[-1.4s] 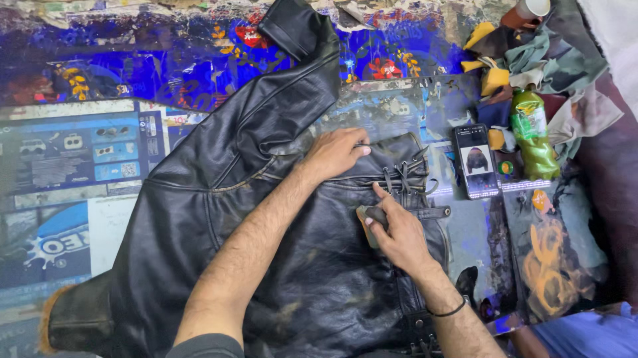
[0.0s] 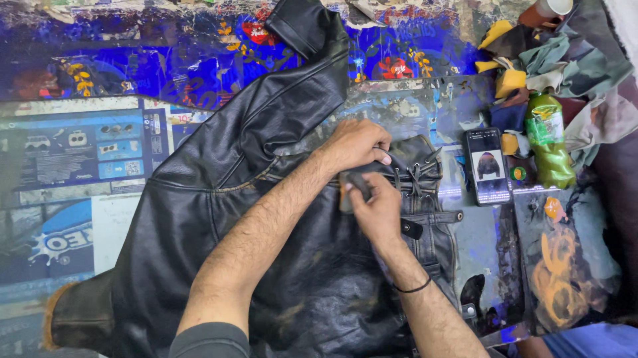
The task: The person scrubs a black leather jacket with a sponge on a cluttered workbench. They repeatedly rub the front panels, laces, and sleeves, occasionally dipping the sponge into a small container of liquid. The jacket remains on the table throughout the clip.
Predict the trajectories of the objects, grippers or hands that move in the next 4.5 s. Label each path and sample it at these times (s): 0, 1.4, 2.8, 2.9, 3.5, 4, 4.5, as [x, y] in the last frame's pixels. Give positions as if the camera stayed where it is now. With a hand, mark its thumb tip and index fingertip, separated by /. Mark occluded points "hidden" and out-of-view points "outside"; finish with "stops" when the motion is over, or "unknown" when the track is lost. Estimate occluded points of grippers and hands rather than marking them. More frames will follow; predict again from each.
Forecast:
orange and grey sponge: [354, 190] [366, 180] [364, 180] [385, 175] [416, 267] [439, 301] [455, 292]
left hand: [389, 163]/[381, 149] [383, 159]/[378, 144] [368, 150]/[358, 141] [363, 149]/[356, 140] [414, 283]/[403, 260] [443, 324]/[433, 296] [439, 335]/[435, 306]
right hand: [355, 187]/[356, 182] [371, 184]/[369, 170] [367, 182]/[374, 168] [379, 175]/[386, 164] [418, 277]/[438, 253] [460, 296]/[442, 278] [476, 285]/[456, 276]

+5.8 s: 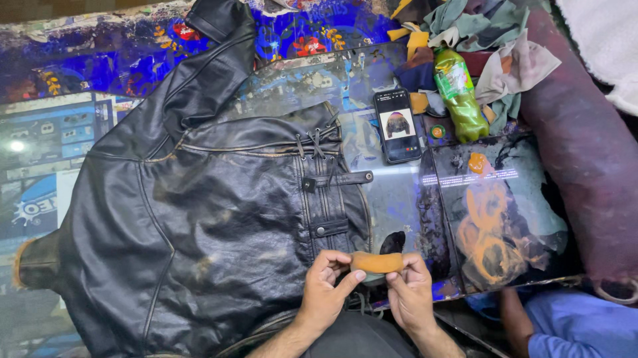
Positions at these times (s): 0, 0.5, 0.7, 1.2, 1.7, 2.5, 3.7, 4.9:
orange and grey sponge: [378, 265] [392, 260] [428, 245] [511, 210] [520, 161] [542, 239] [529, 255] [447, 269]
left hand: [361, 275]/[348, 260] [380, 278]/[368, 258] [368, 278]/[367, 261] [360, 250]/[354, 218] [358, 249]/[352, 217] [357, 244]/[352, 214] [355, 240]/[350, 211] [439, 293]/[435, 274]
right hand: [389, 270]/[399, 263] [412, 261]/[396, 245] [439, 237]/[429, 228] [522, 207]/[531, 197] [526, 159]/[533, 151] [554, 242]/[553, 230] [552, 269]/[547, 252] [452, 276]/[473, 256]

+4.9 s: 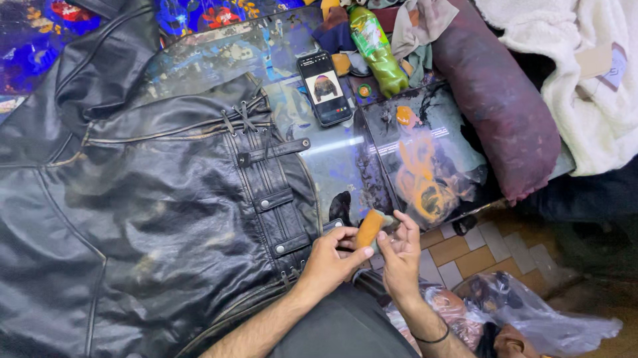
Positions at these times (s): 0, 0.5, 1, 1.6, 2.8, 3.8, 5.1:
orange and grey sponge: [374, 229] [364, 237] [364, 236] [394, 231] [441, 211] [272, 279] [203, 327]
black leather jacket: [115, 194] [115, 194] [115, 194] [115, 194] [115, 194] [117, 215] [85, 229]
left hand: [370, 251]/[364, 236] [362, 257]/[355, 226] [356, 250]/[343, 209] [314, 257]/[307, 229] [256, 248]/[250, 229] outside outside
right hand: [379, 234]/[392, 212] [377, 232]/[373, 231] [386, 238]/[368, 218] [392, 227]/[392, 219] [432, 209]/[432, 198] [277, 279]/[281, 265] [212, 332]/[203, 322]

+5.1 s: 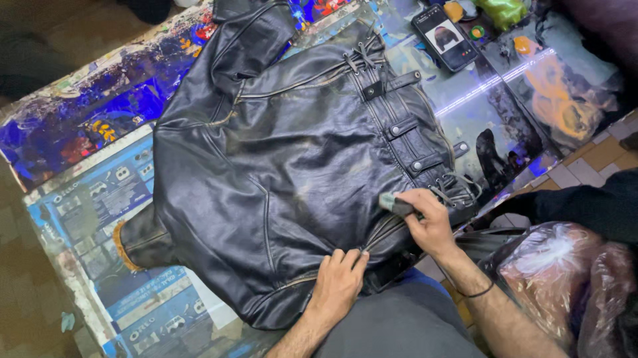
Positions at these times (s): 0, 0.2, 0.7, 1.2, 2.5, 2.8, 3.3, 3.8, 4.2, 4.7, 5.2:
orange and grey sponge: [397, 205] [360, 238] [402, 133] [351, 226] [393, 172] [389, 185] [427, 164] [426, 163] [431, 161] [435, 161] [430, 162]
black leather jacket: [279, 154] [275, 154] [273, 146] [280, 141] [273, 139] [268, 140] stops
left hand: [360, 279]/[367, 253] [358, 279]/[367, 262] [313, 293]/[308, 281] [263, 288]/[248, 315] [249, 312]/[242, 335] [310, 283]/[304, 281] [377, 220]/[363, 182] [377, 223]/[373, 189] [381, 215]/[381, 184] [362, 172]/[348, 143] [382, 206]/[371, 168]
right hand: [402, 211]/[399, 198] [376, 239]/[357, 231] [408, 144]/[400, 131] [356, 228]/[353, 217] [391, 197]/[378, 183] [402, 196]/[392, 182] [426, 164]/[434, 160] [425, 164]/[432, 158] [432, 161]/[435, 148] [448, 158]/[435, 149] [444, 160]/[433, 151]

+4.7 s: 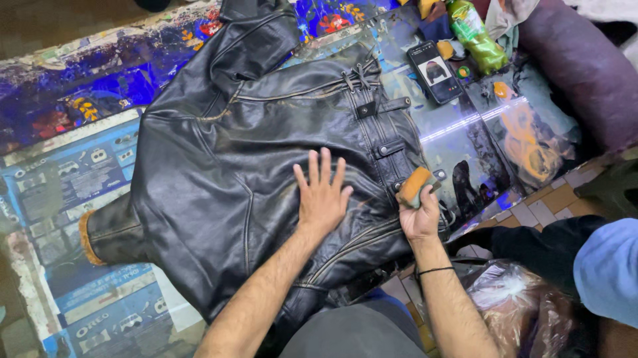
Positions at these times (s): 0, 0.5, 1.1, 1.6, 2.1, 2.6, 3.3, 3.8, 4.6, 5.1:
orange and grey sponge: [418, 186] [413, 187] [556, 142] [531, 98] [535, 103] [542, 133] [444, 187] [432, 204] [328, 208] [310, 205]
black leather jacket: [267, 157] [267, 157] [267, 157] [267, 157] [267, 157] [267, 157] [267, 157] [267, 157] [236, 167] [238, 166]
left hand: [351, 191]/[339, 162] [367, 225]/[359, 188] [362, 210]/[353, 186] [356, 210]/[349, 183] [353, 207]/[349, 184] [351, 212]/[346, 192] [452, 199]/[434, 189] [434, 220]/[422, 207] [332, 250]/[353, 261] [340, 255]/[356, 266]
right hand: [430, 184]/[418, 175] [427, 185]/[416, 176] [556, 141]/[561, 132] [536, 96]/[540, 90] [531, 104]/[539, 99] [550, 130]/[550, 120] [452, 197]/[456, 183] [449, 202]/[431, 191] [346, 209]/[326, 205] [328, 219]/[308, 211]

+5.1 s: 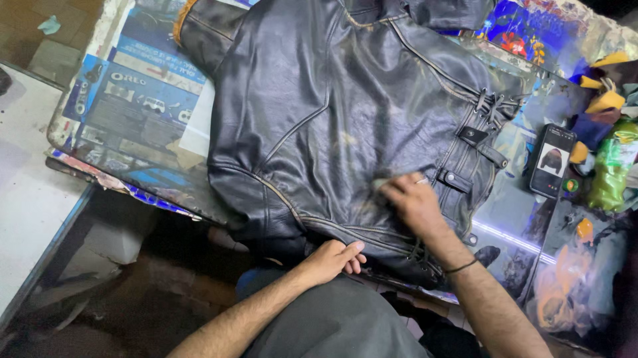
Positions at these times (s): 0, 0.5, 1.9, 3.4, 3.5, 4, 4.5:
orange and grey sponge: [384, 188] [393, 216] [357, 204] [443, 161] [454, 158] [410, 80] [369, 112]
black leather jacket: [364, 99] [361, 93] [373, 84] [385, 86] stops
left hand: [359, 245]/[359, 264] [345, 264]/[339, 264] [250, 182]/[251, 193] [241, 135]/[211, 95] [251, 116]/[212, 64] [250, 91]/[232, 57] [242, 95]/[228, 67]
right hand: [385, 213]/[378, 192] [418, 223]/[402, 206] [367, 210]/[354, 198] [445, 173]/[441, 156] [459, 172]/[460, 156] [401, 98]/[400, 77] [390, 118]/[382, 101]

